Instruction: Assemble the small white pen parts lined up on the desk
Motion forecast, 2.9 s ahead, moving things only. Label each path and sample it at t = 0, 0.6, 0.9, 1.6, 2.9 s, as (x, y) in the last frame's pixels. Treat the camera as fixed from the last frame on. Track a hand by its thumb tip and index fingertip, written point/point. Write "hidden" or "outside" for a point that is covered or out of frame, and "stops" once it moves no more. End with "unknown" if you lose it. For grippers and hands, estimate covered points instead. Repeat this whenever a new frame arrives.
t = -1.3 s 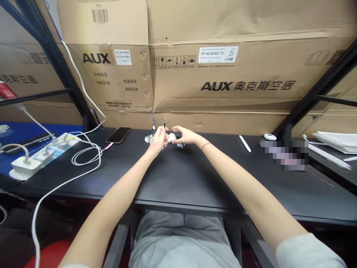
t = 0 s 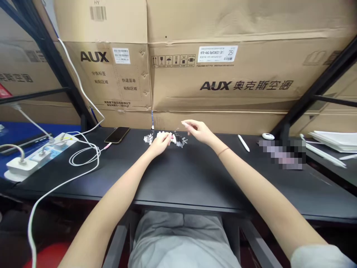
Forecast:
thin pen refill: (178, 129) (187, 143) (187, 143) hidden hidden
white pen barrel section: (186, 125) (197, 141) (197, 142) (193, 144) (190, 146)
left hand: (171, 136)/(173, 141) (179, 145)/(179, 150) (179, 146)/(180, 151) (185, 151)/(183, 151) (182, 147)/(183, 146)
right hand: (184, 127)/(181, 126) (196, 142)/(193, 141) (196, 142)/(193, 142) (192, 147)/(192, 146) (191, 148)/(192, 150)

